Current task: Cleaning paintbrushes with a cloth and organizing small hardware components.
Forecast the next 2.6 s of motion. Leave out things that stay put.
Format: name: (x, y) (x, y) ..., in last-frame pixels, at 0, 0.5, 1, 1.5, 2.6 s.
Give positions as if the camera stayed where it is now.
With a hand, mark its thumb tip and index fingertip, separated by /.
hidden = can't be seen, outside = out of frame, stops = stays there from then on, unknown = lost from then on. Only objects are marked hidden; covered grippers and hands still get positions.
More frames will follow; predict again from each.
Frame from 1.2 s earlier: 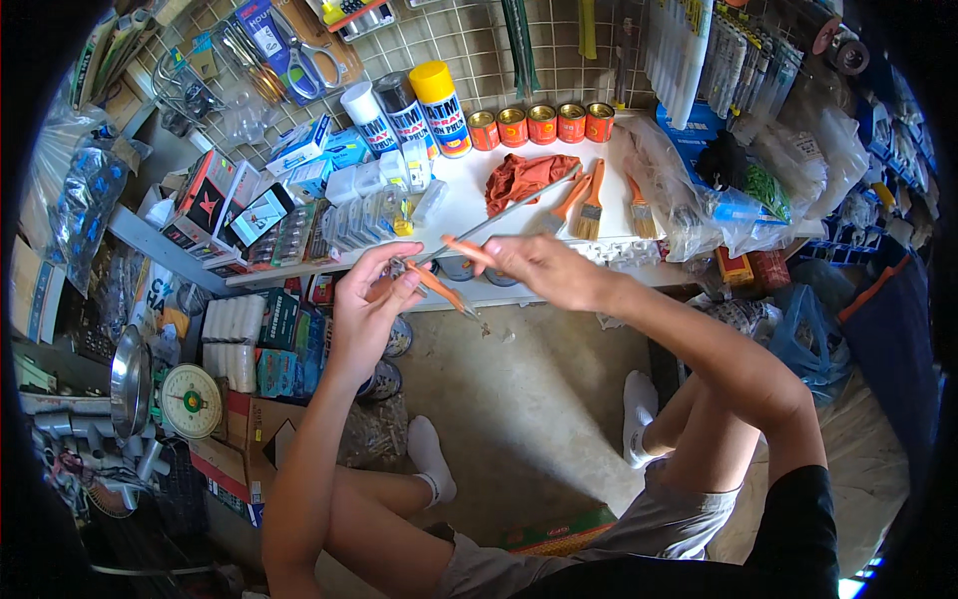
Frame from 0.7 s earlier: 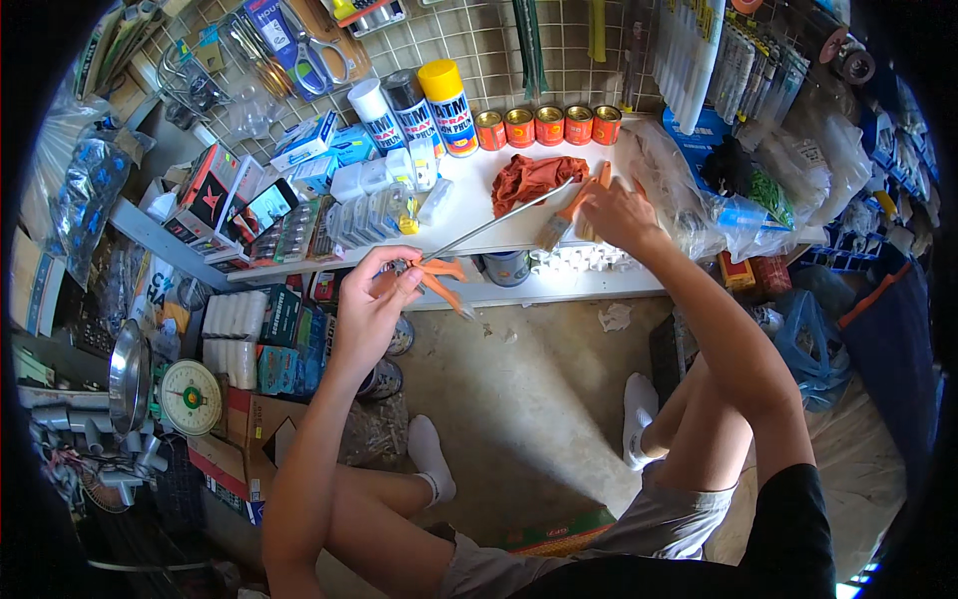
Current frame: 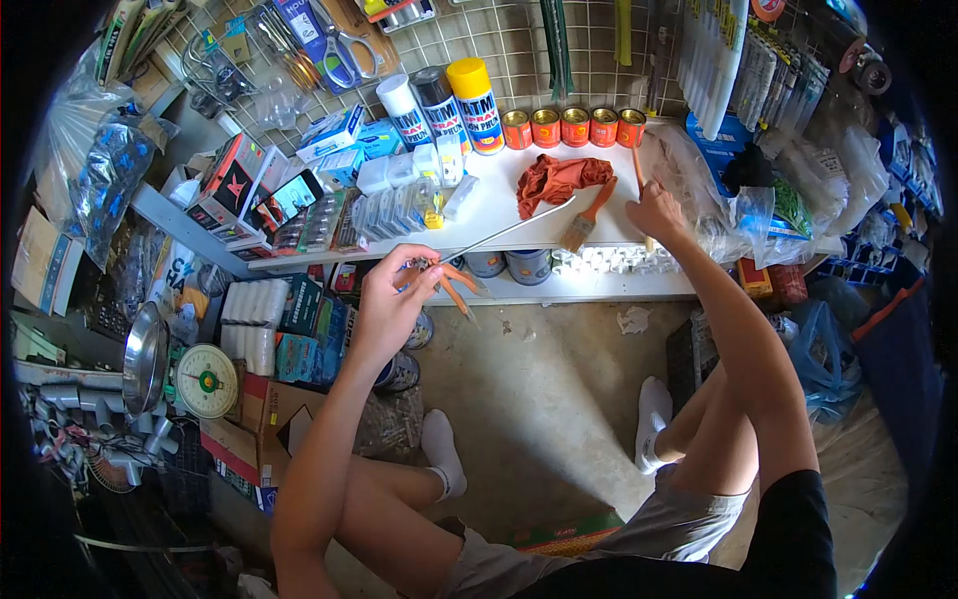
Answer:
long metal display hook: (506, 231) (479, 202) (485, 206) (510, 207) (485, 213)
orange-handled paintbrush: (455, 297) (448, 284) (450, 283) (459, 287) (437, 288)
orange-handled paintbrush: (465, 280) (453, 264) (454, 265) (466, 279) (446, 282)
orange-handled paintbrush: (644, 195) (573, 177) (575, 177) (556, 208) (453, 277)
orange-handled paintbrush: (587, 219) (587, 219) (587, 219) (587, 219) (625, 205)
left hand: (439, 269)/(436, 259) (415, 251)/(414, 244) (418, 254)/(416, 245) (431, 256)/(432, 240) (409, 258)/(411, 243)
right hand: (634, 201)/(646, 195) (582, 174)/(566, 186) (586, 177)/(578, 192) (566, 212)/(549, 217) (611, 219)/(631, 182)

